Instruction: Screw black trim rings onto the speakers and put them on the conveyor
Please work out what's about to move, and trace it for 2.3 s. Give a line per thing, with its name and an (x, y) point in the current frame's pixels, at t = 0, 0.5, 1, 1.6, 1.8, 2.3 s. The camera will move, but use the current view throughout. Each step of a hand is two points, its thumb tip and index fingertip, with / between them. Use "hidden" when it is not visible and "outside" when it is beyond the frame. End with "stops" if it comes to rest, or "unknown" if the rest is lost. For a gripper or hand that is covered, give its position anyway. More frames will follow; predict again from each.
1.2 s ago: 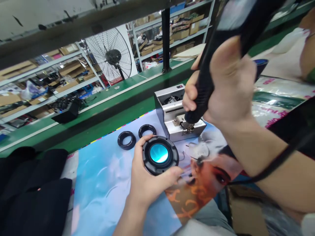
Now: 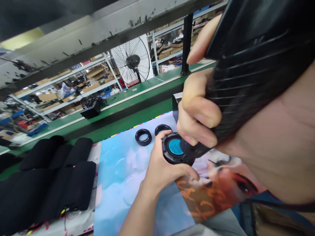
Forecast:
black electric screwdriver: hidden hidden hidden (236, 75) (258, 65) (176, 73)
black speaker with blue disc: (177, 149) (177, 156) (176, 151) (178, 148) stops
left hand: (206, 173)/(172, 133) (201, 169)/(176, 137) (203, 166)/(175, 138) (200, 162)/(169, 132) (204, 163)/(170, 133) (208, 164)/(171, 127)

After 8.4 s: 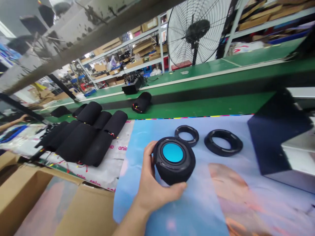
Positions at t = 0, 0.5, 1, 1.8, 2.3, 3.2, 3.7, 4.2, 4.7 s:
black electric screwdriver: hidden hidden (288, 203) (213, 165) (204, 166) (205, 162) (201, 163) (201, 172) (206, 171)
black speaker with blue disc: (174, 161) (203, 203) (187, 207) (171, 180) (173, 182) (169, 183) (172, 184) (171, 183) (170, 180)
black trim ring: (223, 141) (223, 141) (223, 141) (185, 177) (180, 177) (177, 180) (179, 180) (178, 179) (177, 177)
left hand: (184, 182)/(158, 144) (193, 233)/(186, 165) (200, 229)/(169, 166) (185, 220)/(164, 152) (185, 224)/(166, 148) outside/(165, 152) outside/(165, 155) outside/(168, 155) outside/(162, 153)

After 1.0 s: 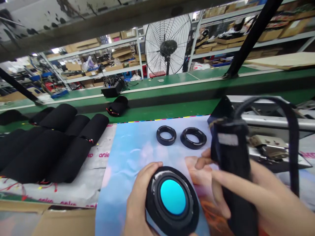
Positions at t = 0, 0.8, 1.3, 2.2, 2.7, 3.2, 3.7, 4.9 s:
black electric screwdriver: (235, 174) (189, 155) (183, 157) (183, 153) (180, 156) (180, 164) (185, 162) hidden
black speaker with blue disc: (172, 200) (157, 177) (158, 178) (155, 181) (158, 181) (157, 180) (156, 177) (205, 175)
black trim ring: (193, 137) (169, 171) (164, 173) (162, 176) (164, 176) (162, 175) (161, 173) (201, 174)
left hand: (184, 217)/(154, 164) (172, 212)/(149, 151) (172, 217)/(150, 147) (171, 235)/(150, 151) (167, 234)/(150, 154) outside/(153, 153) (174, 229)/(147, 152) (234, 195)/(194, 151)
right hand: (201, 164)/(194, 161) (174, 186)/(163, 151) (174, 190)/(156, 150) (170, 193)/(161, 150) (172, 192)/(166, 163) (165, 186)/(161, 146) (161, 187)/(163, 154) unknown

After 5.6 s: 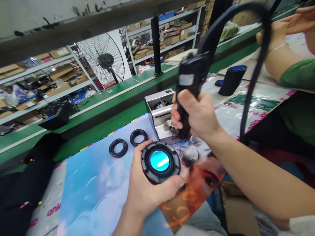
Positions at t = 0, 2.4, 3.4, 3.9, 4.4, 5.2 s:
black trim ring: (161, 163) (159, 162) (160, 161) (156, 168) (160, 161) (160, 160)
left hand: (184, 174)/(153, 143) (184, 178)/(151, 142) (187, 195)/(152, 142) (179, 190)/(157, 146) (188, 190)/(153, 144) (189, 189)/(149, 143)

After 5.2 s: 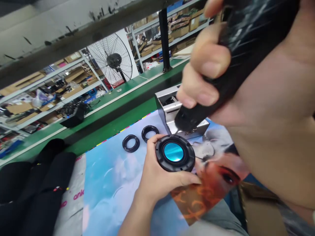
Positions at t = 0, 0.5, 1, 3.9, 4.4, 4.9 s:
black electric screwdriver: hidden hidden (248, 28) hidden hidden (152, 93)
black speaker with blue disc: (60, 170) (60, 170) (60, 170) (60, 170) (61, 171) (118, 180)
black fabric speaker with wires: (51, 149) (51, 149) (51, 149) (106, 126) (108, 126) (108, 126)
left hand: (207, 180)/(163, 137) (213, 184)/(167, 138) (202, 174)/(160, 134) (104, 117)/(99, 117) (68, 149)/(62, 148) (130, 190)/(107, 166)

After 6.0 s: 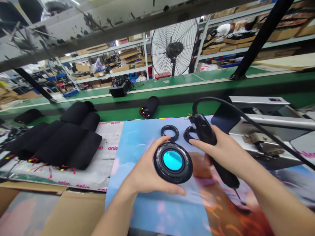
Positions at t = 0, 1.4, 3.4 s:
black electric screwdriver: (214, 149) (219, 162) hidden
black speaker with blue disc: (173, 163) (187, 172) (186, 182)
left hand: (190, 202)/(171, 138) (207, 204)/(181, 138) (199, 234)/(194, 150)
right hand: (189, 139)/(197, 135) (194, 149)/(193, 151) unknown

